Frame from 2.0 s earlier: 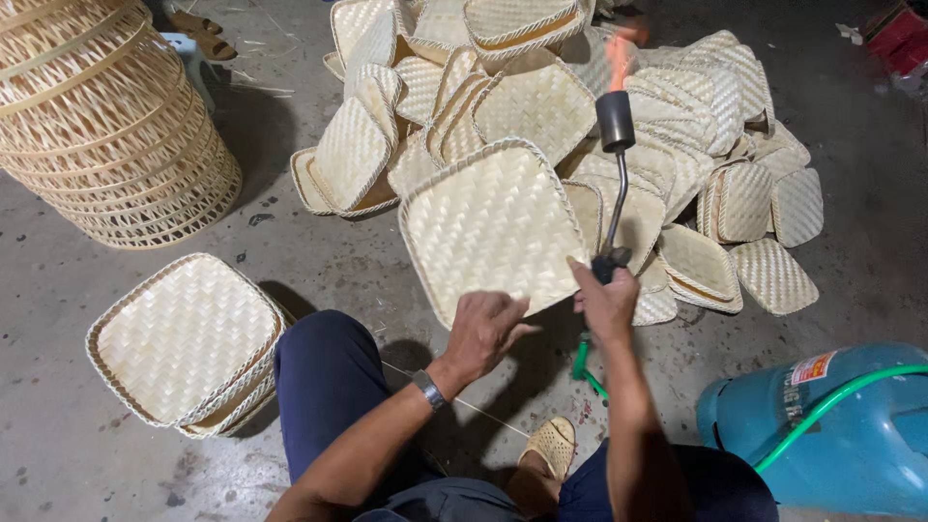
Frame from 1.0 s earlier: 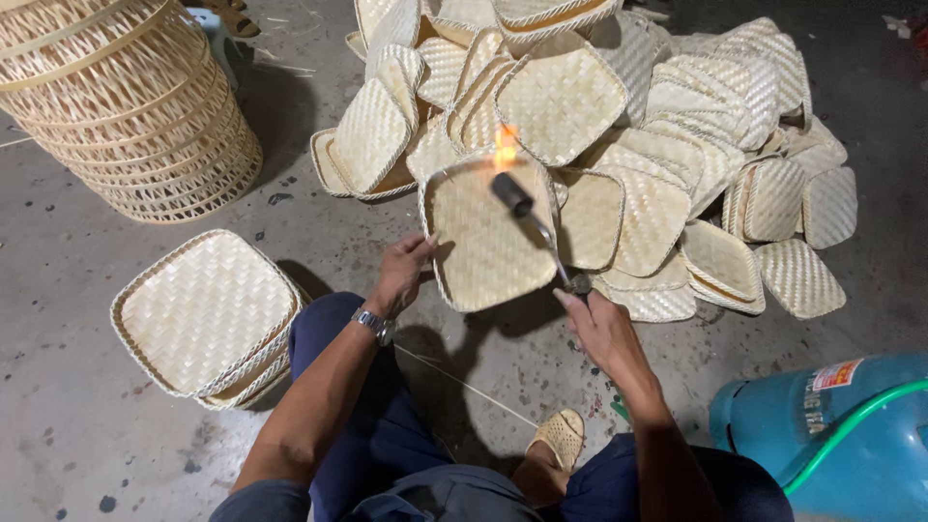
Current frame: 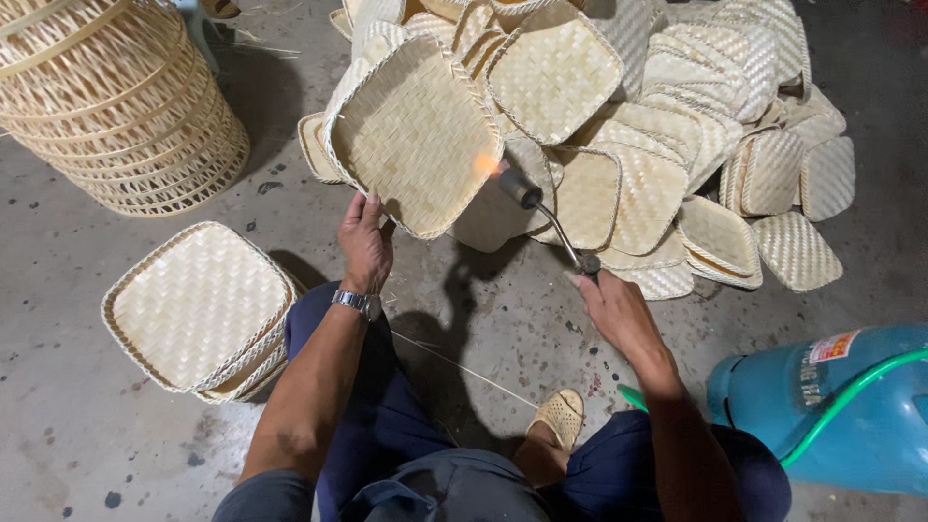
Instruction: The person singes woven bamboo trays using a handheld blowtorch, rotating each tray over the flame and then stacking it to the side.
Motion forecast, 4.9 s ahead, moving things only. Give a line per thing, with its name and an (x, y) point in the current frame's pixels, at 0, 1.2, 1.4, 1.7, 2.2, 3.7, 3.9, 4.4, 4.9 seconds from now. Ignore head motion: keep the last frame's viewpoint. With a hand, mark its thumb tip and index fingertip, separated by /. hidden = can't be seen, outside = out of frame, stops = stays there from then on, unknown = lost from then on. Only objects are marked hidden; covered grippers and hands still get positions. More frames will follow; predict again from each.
handheld gas blowtorch: (558, 229) (577, 213) (551, 225) (554, 262) (540, 206) (603, 226) (594, 214) (590, 213) (629, 205)
large square woven bamboo tray: (415, 136) (466, 183) (467, 179) (462, 167) (497, 206) (232, 151) (154, 224) (197, 298) (196, 300)
left hand: (371, 197)/(375, 188) (401, 207)/(410, 198) (409, 206)/(415, 195) (400, 197)/(407, 187) (433, 207)/(442, 202) (143, 212)/(154, 211) (64, 284)/(81, 289) (103, 336)/(112, 340) (119, 346)/(115, 353)
right hand: (574, 278)/(592, 300) (596, 257)/(615, 277) (581, 272)/(585, 288) (585, 302)/(600, 327) (577, 249)/(587, 277) (631, 279)/(637, 301) (621, 269)/(628, 293) (615, 265)/(623, 284) (657, 265)/(657, 271)

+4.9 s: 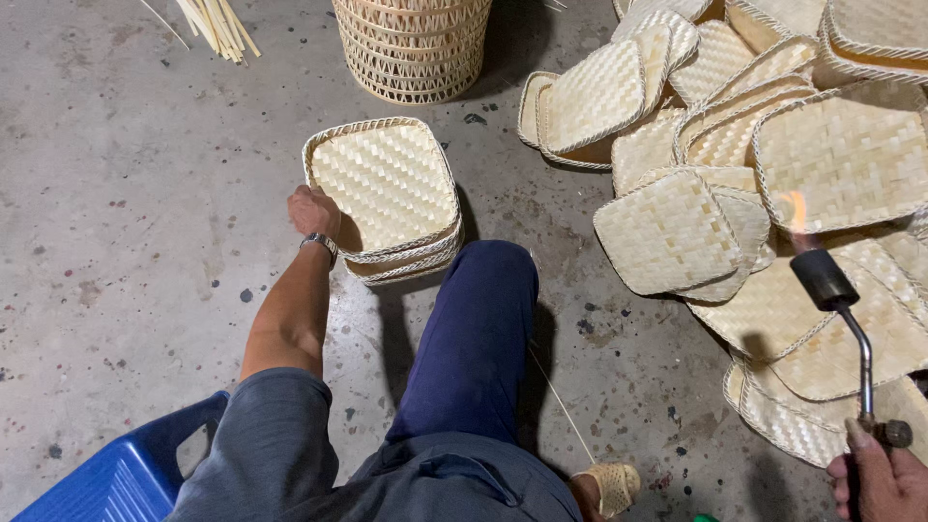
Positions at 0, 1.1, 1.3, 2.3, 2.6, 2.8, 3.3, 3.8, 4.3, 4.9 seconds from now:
handheld gas blowtorch: (864, 352) (840, 349) (847, 356) (916, 370) outside outside (926, 378) (855, 368) (801, 335) (830, 359)
large square woven bamboo tray: (381, 186) (384, 172) (385, 186) (362, 185) stops
small woven bamboo tray: (666, 232) (666, 232) (666, 232) (666, 232) (672, 243) (665, 249) (592, 311) (658, 282) (664, 270) (668, 263)
left hand: (317, 190)/(311, 192) (323, 191)/(324, 190) (327, 200)/(321, 199) (662, 209)/(667, 182) (705, 216)/(714, 179) (706, 216)/(694, 192) (559, 284)/(556, 297) (605, 280)/(611, 273) (607, 265)/(617, 252) (601, 255)/(613, 243)
right hand: (856, 435)/(846, 440) (831, 427)/(823, 440) (837, 432)/(826, 447) (891, 440)/(861, 464) (918, 465)/(884, 481) (908, 467)/(877, 487) (900, 457)/(869, 484) (842, 440)/(830, 460) (787, 404)/(773, 418) (809, 414)/(798, 438)

